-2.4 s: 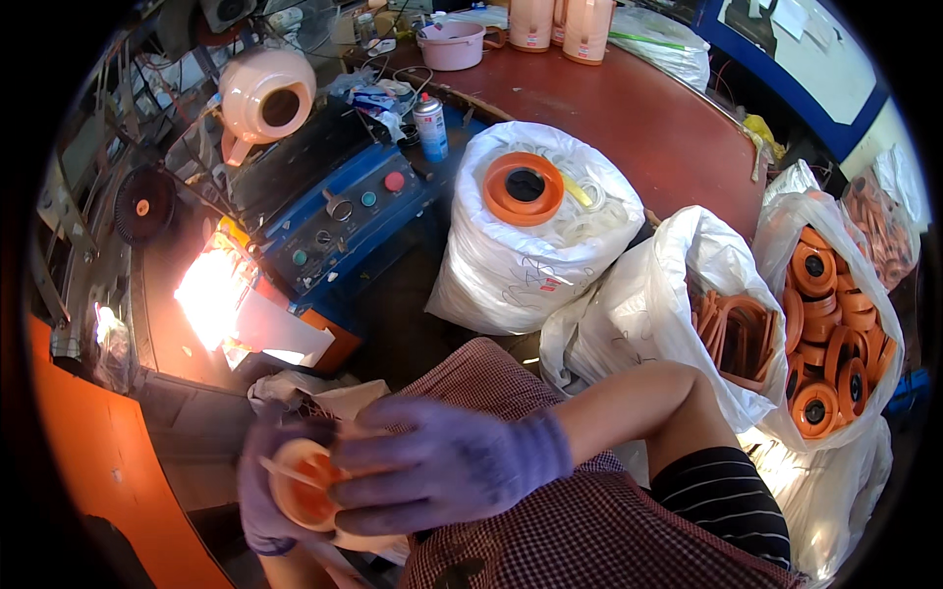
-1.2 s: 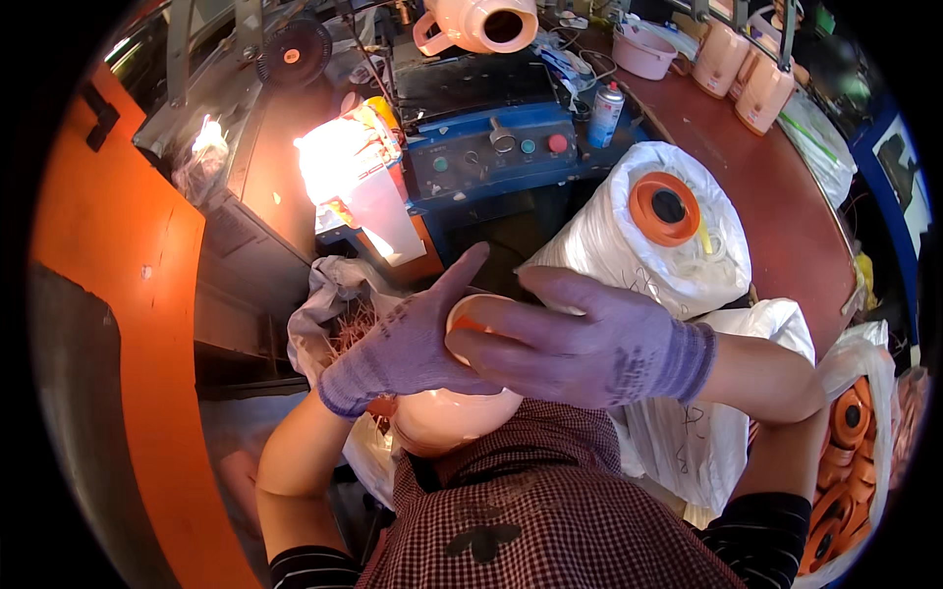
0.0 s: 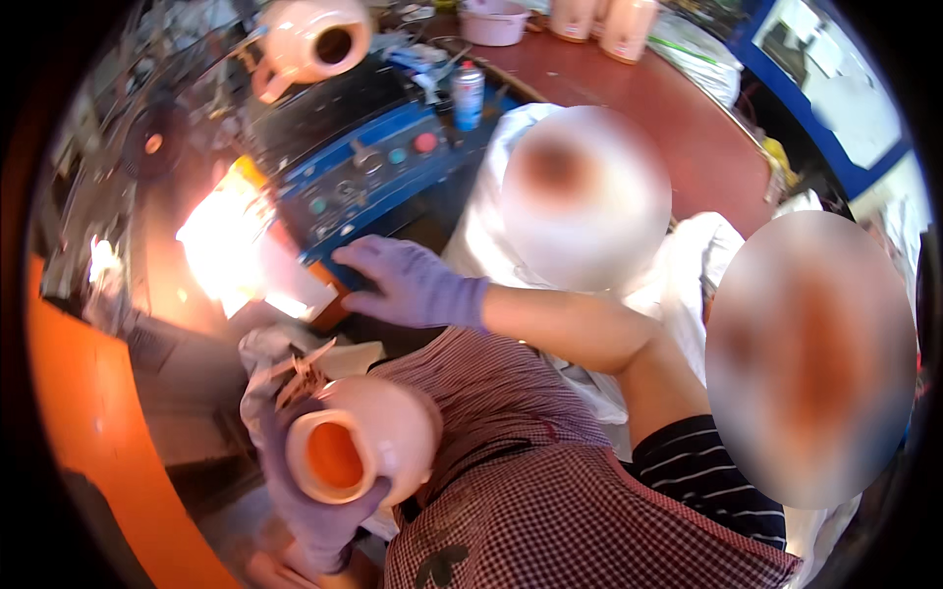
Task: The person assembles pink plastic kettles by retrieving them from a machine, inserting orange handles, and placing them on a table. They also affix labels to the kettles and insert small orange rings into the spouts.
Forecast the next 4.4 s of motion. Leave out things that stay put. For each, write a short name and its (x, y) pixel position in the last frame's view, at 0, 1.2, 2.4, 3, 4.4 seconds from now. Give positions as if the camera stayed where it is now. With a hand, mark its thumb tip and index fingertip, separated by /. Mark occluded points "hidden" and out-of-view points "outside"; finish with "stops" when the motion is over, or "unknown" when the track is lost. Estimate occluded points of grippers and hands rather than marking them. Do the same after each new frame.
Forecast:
pink plastic kettle: (368, 439) (351, 375) (352, 375) (327, 381) (316, 25)
pink plastic kettle: (312, 38) (312, 38) (312, 38) (307, 23) (547, 334)
left hand: (376, 478)/(288, 397) (392, 380)/(316, 347) (388, 382)/(309, 339) (321, 409)/(229, 360) (340, 67)/(363, 30)
right hand: (362, 298)/(350, 254) (396, 351)/(381, 332) (378, 301)/(336, 296) (347, 73)/(326, 28) (559, 339)/(549, 256)

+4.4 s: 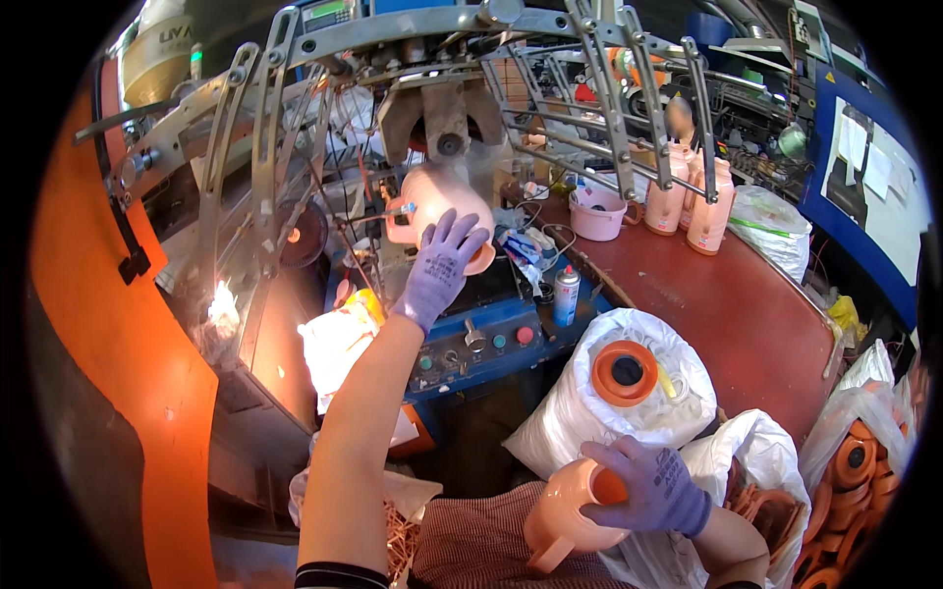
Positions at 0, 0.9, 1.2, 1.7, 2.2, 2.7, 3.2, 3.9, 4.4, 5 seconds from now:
pink plastic kettle: (445, 211) (443, 218) (455, 225) (448, 242) stops
pink plastic kettle: (575, 508) (590, 492) (585, 487) (490, 510) (419, 500) (434, 527) (456, 522) (467, 530) (490, 522) (457, 524)
round orange base with black center: (625, 373) (625, 373) (625, 373) (628, 367) (540, 575) (526, 469) (519, 469) (571, 543) (587, 541) hidden
orange U-shaped handle: hidden hidden hidden hidden hidden hidden hidden hidden (753, 479) (475, 458)
left hand: (460, 260)/(482, 235) (455, 259)/(478, 235) (474, 306)/(482, 250) (424, 522)/(420, 460) (351, 547)/(350, 538) (339, 556)/(361, 550) (356, 550)/(368, 538) (382, 503)/(363, 456) (433, 506)/(404, 428) (463, 542)/(430, 491)
right hand: (584, 513)/(591, 452) (580, 486)/(592, 432) (568, 466)/(579, 417) (628, 388)/(626, 386) (520, 552)/(511, 541) (541, 474)/(542, 461) (541, 512)/(535, 469) (626, 507)/(625, 493) (791, 455)/(794, 444) (527, 472)/(518, 430)

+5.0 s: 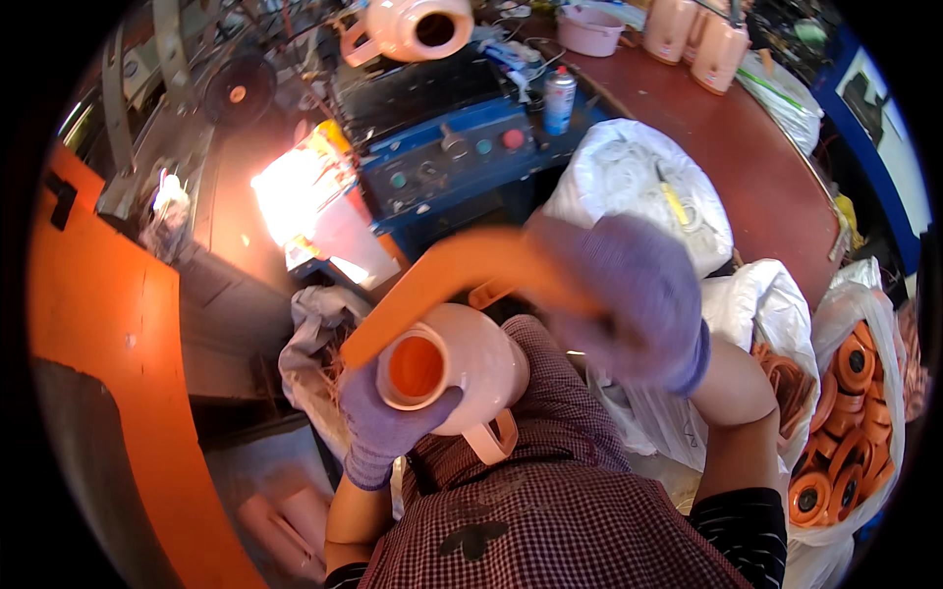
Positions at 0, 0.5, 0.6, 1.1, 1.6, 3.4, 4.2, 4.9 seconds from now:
pink plastic kettle: (454, 371) (441, 365) (443, 368) (443, 382) (483, 385) (763, 154) (666, 46) (666, 46)
pink plastic kettle: (312, 518) (312, 518) (312, 518) (312, 518) (312, 518) (312, 518) (313, 520) (264, 431)
orange U-shaped handle: (471, 265) (448, 278) (433, 272) (448, 210) (473, 235) hidden hidden hidden
left hand: (464, 394)/(416, 329) (460, 394)/(413, 319) (431, 400)/(386, 315) (454, 424)/(390, 330) (437, 325)/(440, 306) (341, 436)/(341, 437) (342, 514)/(310, 519) (324, 494)/(266, 432)
right hand: (548, 286)/(537, 211) (493, 306)/(494, 215) (497, 292)/(513, 219) (484, 271)/(464, 280) (562, 296)/(556, 307) (790, 164)/(790, 161) (702, 151)/(704, 147) (351, 205)/(348, 198)

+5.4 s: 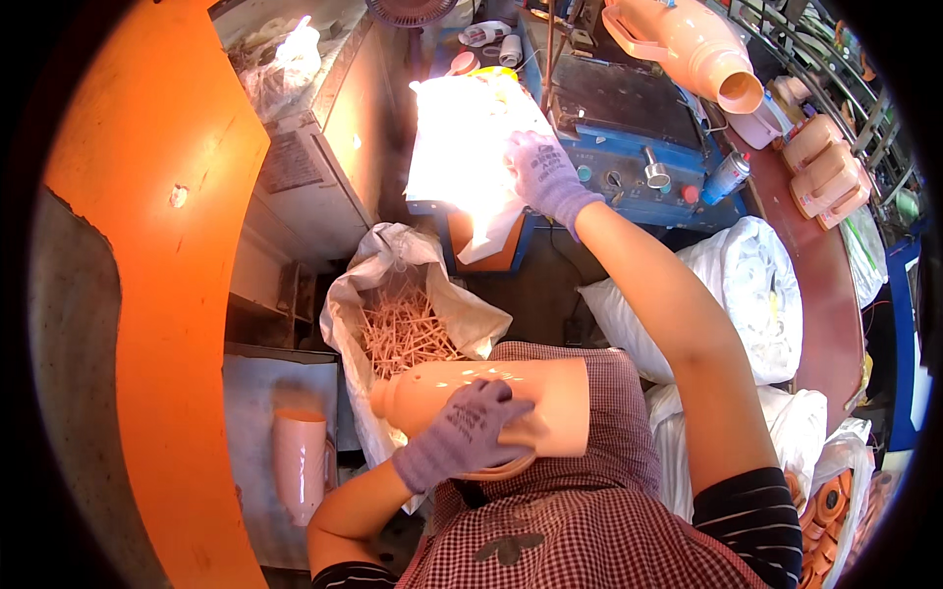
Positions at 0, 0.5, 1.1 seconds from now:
pink plastic kettle: (486, 409) (508, 371) (579, 375)
left hand: (519, 447)/(524, 400) (516, 416)/(500, 365) (524, 398)/(502, 362)
right hand: (509, 171)/(510, 165) (492, 164)/(493, 160) (586, 335)/(584, 331)

